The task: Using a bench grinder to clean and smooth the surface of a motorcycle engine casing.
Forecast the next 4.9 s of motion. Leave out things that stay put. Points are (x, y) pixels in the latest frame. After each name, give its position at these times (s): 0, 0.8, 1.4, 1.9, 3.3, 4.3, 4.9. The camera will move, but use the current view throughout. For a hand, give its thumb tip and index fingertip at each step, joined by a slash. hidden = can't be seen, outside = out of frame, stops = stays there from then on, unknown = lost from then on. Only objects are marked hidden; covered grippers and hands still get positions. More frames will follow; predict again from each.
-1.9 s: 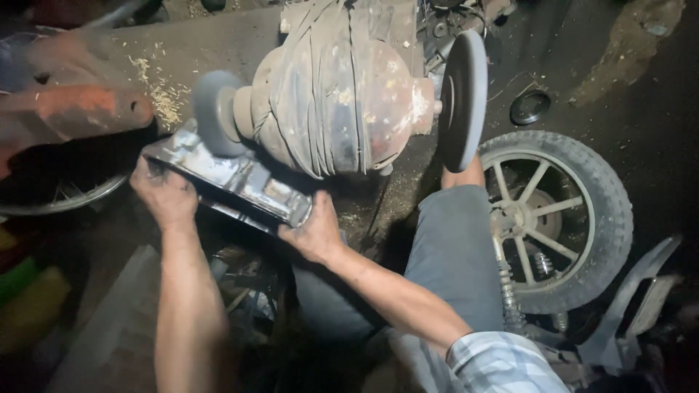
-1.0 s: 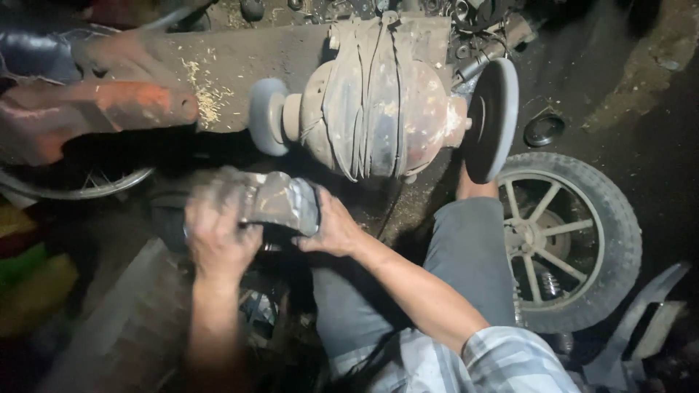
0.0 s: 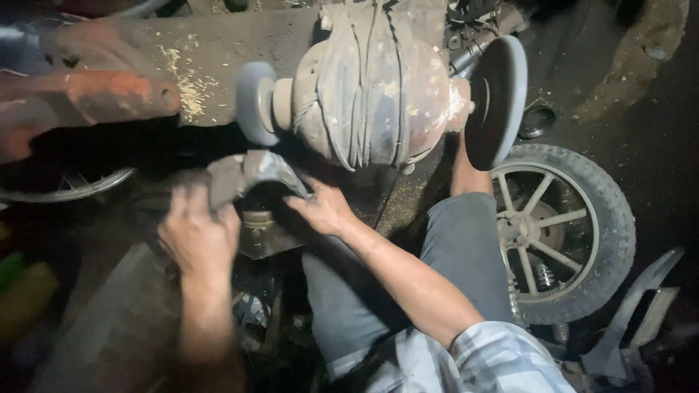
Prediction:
silver metal motorcycle engine casing: (253, 202) (239, 206) (228, 209) (237, 209) (253, 190) (259, 198) (256, 202)
left hand: (228, 205)/(210, 195) (248, 209)/(194, 176) (236, 233)/(185, 194) (244, 233)/(197, 190) (229, 217)/(190, 150) (230, 166)/(222, 129) (222, 172)/(216, 137)
right hand: (285, 200)/(298, 185) (279, 175)/(273, 186) (280, 197)/(273, 192) (286, 192)/(281, 188) (297, 198)/(313, 209) (283, 188)/(283, 200) (282, 187)/(281, 197)

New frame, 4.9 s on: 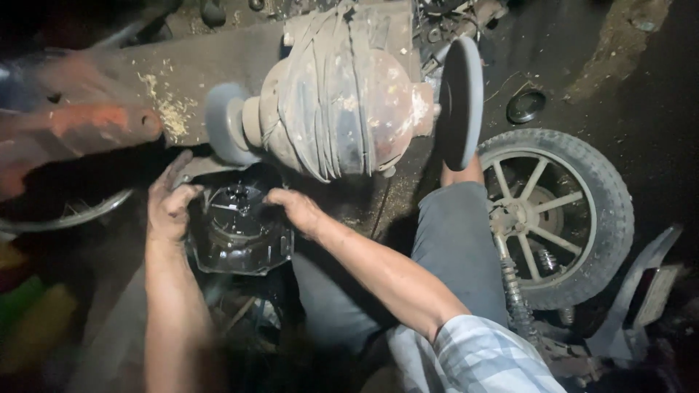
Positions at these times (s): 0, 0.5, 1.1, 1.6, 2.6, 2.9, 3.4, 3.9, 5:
silver metal motorcycle engine casing: (238, 216) (243, 202) (240, 209) (248, 215) (243, 217) (243, 217) (262, 215) (268, 215) (257, 207)
left hand: (202, 190)/(193, 156) (215, 220)/(188, 158) (217, 186)/(209, 154) (227, 184)/(221, 164) (224, 181)/(220, 167) (228, 176)/(223, 162) (247, 184)/(237, 180) (257, 229)/(244, 193) (244, 187)/(238, 171)
right hand: (259, 200)/(263, 209) (280, 227)/(313, 228) (286, 210)/(279, 214) (292, 212)/(284, 214) (289, 208)/(280, 210) (287, 202)/(280, 209) (310, 210)/(307, 206) (298, 253)/(305, 213) (281, 211)/(285, 207)

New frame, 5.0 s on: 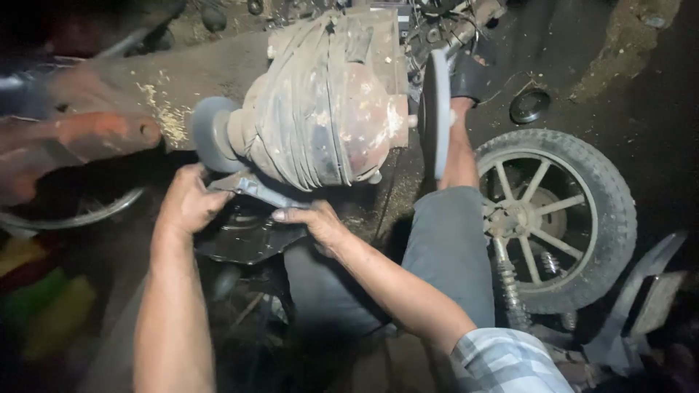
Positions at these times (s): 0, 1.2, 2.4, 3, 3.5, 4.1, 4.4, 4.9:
silver metal motorcycle engine casing: (249, 214) (226, 206) (252, 228) (230, 212) (230, 213) (216, 192) (204, 186) (203, 192)
left hand: (236, 195)/(231, 179) (192, 194)/(182, 166) (220, 253)/(199, 235) (203, 204)/(195, 202) (193, 204)/(187, 202) (172, 198)/(160, 172) (145, 188)/(143, 158) (150, 188)/(147, 164)
right hand: (270, 218)/(277, 213) (274, 206)/(278, 211) (310, 247)/(321, 208) (264, 216)/(277, 214) (263, 206)/(272, 205) (265, 219)/(289, 225) (263, 222)/(271, 226) (254, 230)/(272, 218)

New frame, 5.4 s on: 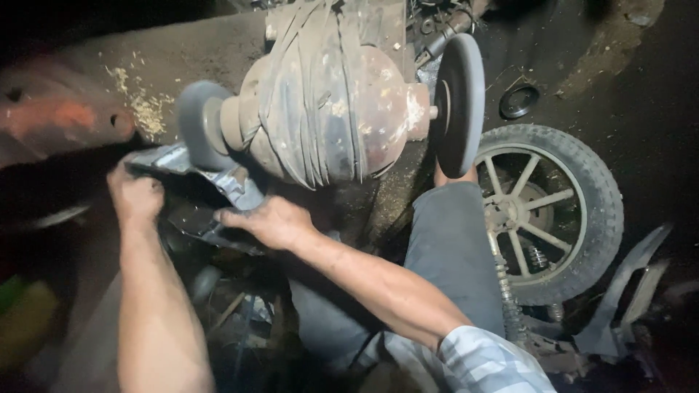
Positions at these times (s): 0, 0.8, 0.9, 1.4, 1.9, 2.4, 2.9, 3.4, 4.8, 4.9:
silver metal motorcycle engine casing: (202, 194) (187, 191) (188, 189) (198, 191) (217, 193) (184, 193) (210, 207) (226, 197) (166, 260) (178, 271)
left hand: (152, 182)/(157, 153) (118, 172)/(122, 165) (119, 174)/(120, 164) (134, 177)/(137, 147) (158, 171)/(158, 154) (120, 190)/(111, 167) (151, 207)/(145, 209) (167, 167)/(170, 163) (140, 325)/(115, 324) (142, 334)/(117, 328)
right hand: (219, 216)/(255, 217) (241, 232)/(274, 219) (240, 225)/(272, 217) (242, 210)/(243, 213) (281, 214)/(264, 210) (223, 211)/(235, 219) (273, 245)/(293, 235) (271, 227)/(295, 232) (242, 220)/(230, 195) (250, 256)/(237, 202)

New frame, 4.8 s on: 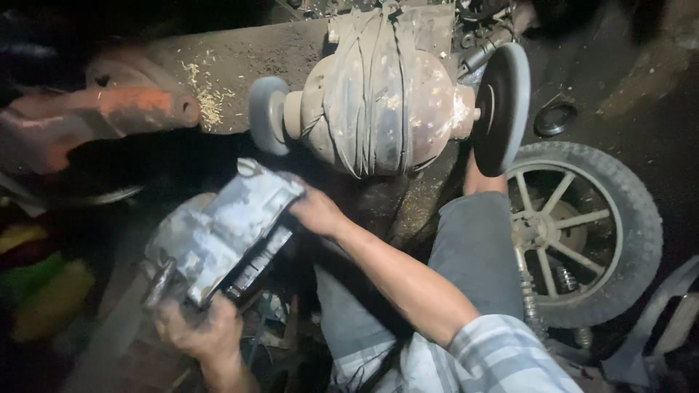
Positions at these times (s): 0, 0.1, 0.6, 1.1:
silver metal motorcycle engine casing: (227, 234) (237, 244) (283, 231) (288, 224)
left hand: (210, 283)/(188, 280) (205, 295)/(183, 288) (260, 264)/(233, 251) (260, 249)/(269, 243)
right hand: (290, 208)/(281, 184) (299, 239)/(291, 188) (322, 277)/(322, 204) (350, 229)/(351, 199)

